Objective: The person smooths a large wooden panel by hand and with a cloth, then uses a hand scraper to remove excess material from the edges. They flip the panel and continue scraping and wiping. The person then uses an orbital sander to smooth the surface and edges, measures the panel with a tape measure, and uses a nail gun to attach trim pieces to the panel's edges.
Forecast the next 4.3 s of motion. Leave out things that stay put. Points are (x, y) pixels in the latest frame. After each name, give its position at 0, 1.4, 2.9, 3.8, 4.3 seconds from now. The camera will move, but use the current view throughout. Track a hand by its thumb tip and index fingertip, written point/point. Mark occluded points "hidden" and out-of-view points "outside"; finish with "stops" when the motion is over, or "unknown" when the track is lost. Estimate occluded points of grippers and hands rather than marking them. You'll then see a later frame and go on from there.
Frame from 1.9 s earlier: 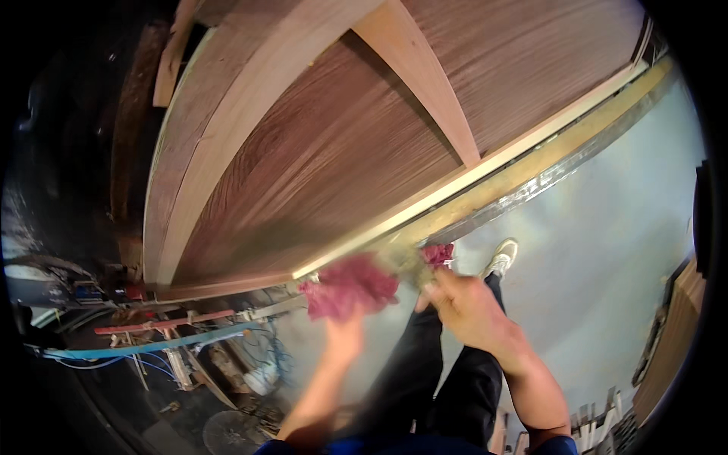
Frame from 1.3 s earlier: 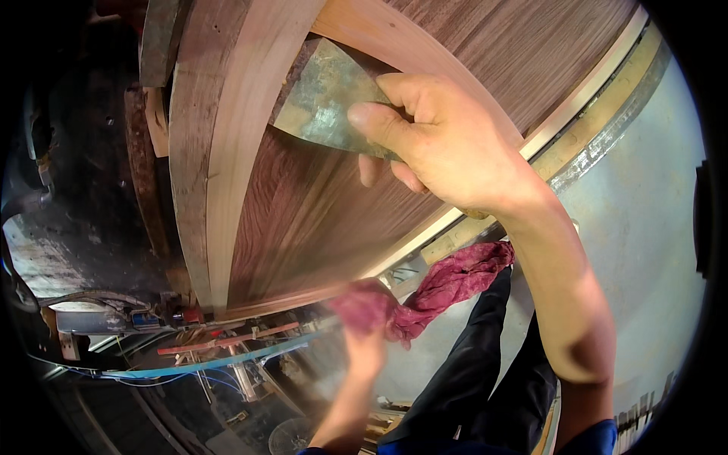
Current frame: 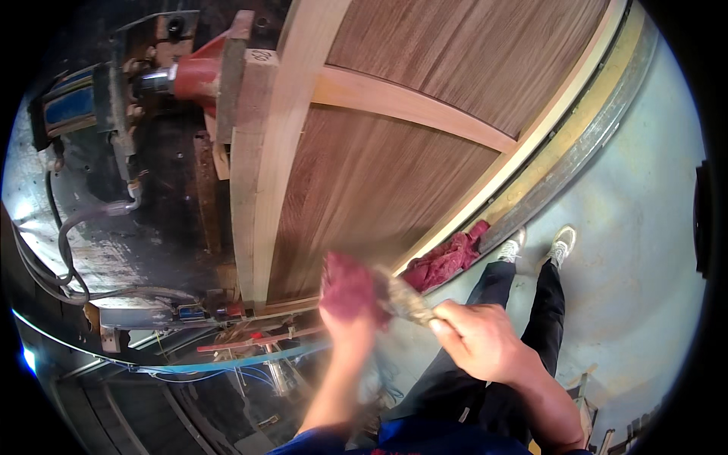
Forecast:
metal scraper with wooden handle: (409, 303) (408, 244) (350, 222) (360, 121) (304, 205)
dark red cloth: (358, 290) (339, 300) (343, 309) (360, 310) (419, 277)
left hand: (352, 279)/(346, 266) (281, 277)/(297, 291) (334, 298)/(335, 285) (346, 302)/(350, 291) (355, 313)/(358, 303)
right hand: (441, 326)/(445, 321) (416, 280)/(408, 279) (367, 244)/(377, 250) (396, 160)/(380, 126) (321, 237)/(314, 195)

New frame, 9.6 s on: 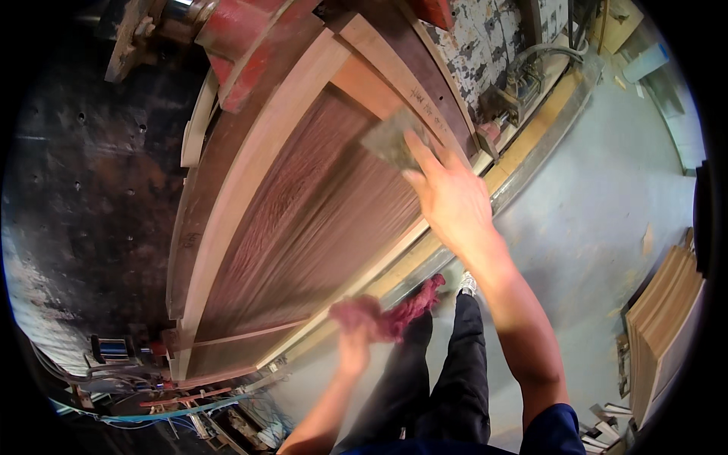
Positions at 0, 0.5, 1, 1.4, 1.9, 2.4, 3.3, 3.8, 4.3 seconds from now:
metal scraper with wooden handle: (402, 142) (407, 304) (406, 235) (348, 97) outside outside outside outside outside
dark red cloth: (378, 318) (315, 331) (321, 339) (366, 364) (352, 423) outside outside outside outside
left hand: (362, 323)/(368, 315) (320, 323)/(307, 303) (312, 330)/(308, 317) (345, 378)/(337, 356) (357, 440)/(354, 428) outside outside outside outside
right hand: (413, 181)/(412, 142) (401, 338)/(409, 345) (385, 272)/(400, 289) (384, 111)/(392, 140) (400, 432)/(415, 425) outside outside outside outside

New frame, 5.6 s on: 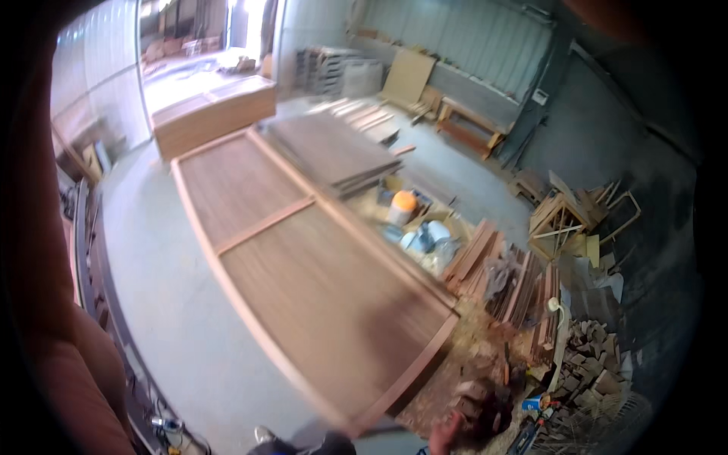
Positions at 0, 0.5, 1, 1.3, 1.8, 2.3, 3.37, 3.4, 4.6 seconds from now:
large framed wooden panel: (293, 253) (293, 253) (293, 253) (281, 259) (264, 268) (270, 282) (276, 177) (272, 185) (262, 255)
left hand: (342, 366)/(361, 290) (84, 177)/(90, 155) (198, 249)/(197, 259) (213, 244)/(209, 247) (197, 260)/(198, 260) (185, 254)/(190, 261) (220, 130)/(232, 140) (225, 144)/(236, 152) (159, 258)/(172, 267)
right hand: (432, 419)/(445, 410) (300, 408)/(307, 410) (241, 330)/(255, 321) (251, 337)/(259, 328) (234, 343)/(236, 340) (227, 344)/(230, 340) (299, 155)/(315, 187) (302, 153)/(313, 184) (382, 269)/(379, 289)

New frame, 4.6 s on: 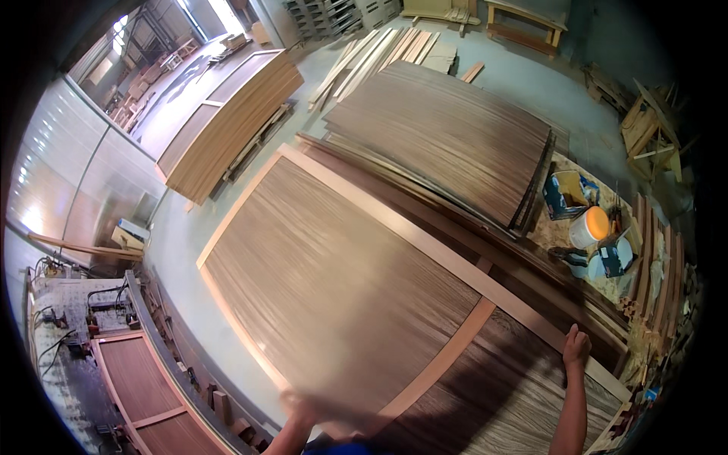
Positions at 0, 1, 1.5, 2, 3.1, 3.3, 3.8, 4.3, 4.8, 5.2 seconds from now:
large framed wooden panel: (427, 353) (457, 349) (505, 378) (542, 395) stops
orbital sander: hidden hidden hidden hidden hidden hidden outside (623, 361) stops
left hand: (286, 391)/(305, 385) (362, 332)/(365, 333) (370, 381)/(362, 369) (522, 424)/(534, 407) (590, 404)/(593, 386) (589, 404)/(592, 386) (591, 395)/(599, 378) (584, 379)/(589, 361) (585, 380)/(589, 361) unknown
right hand: (577, 324)/(572, 344) (561, 345)/(563, 349) outside outside unknown

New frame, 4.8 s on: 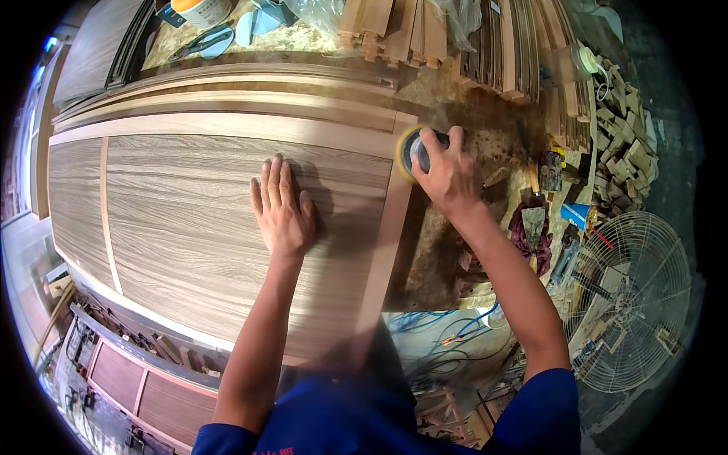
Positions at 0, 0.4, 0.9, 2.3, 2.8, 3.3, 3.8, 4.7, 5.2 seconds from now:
orbital sander: (422, 154) (413, 157) (419, 148) (407, 150) (402, 290) (370, 375) (381, 394) hidden hidden
right hand: (416, 162)/(423, 138) (412, 164)/(418, 140) (420, 153)/(428, 127) (408, 147)/(415, 122) (398, 292)/(399, 273) (371, 386)/(362, 381) (381, 397)/(384, 385) (124, 352)/(111, 335) (57, 282)/(53, 270)

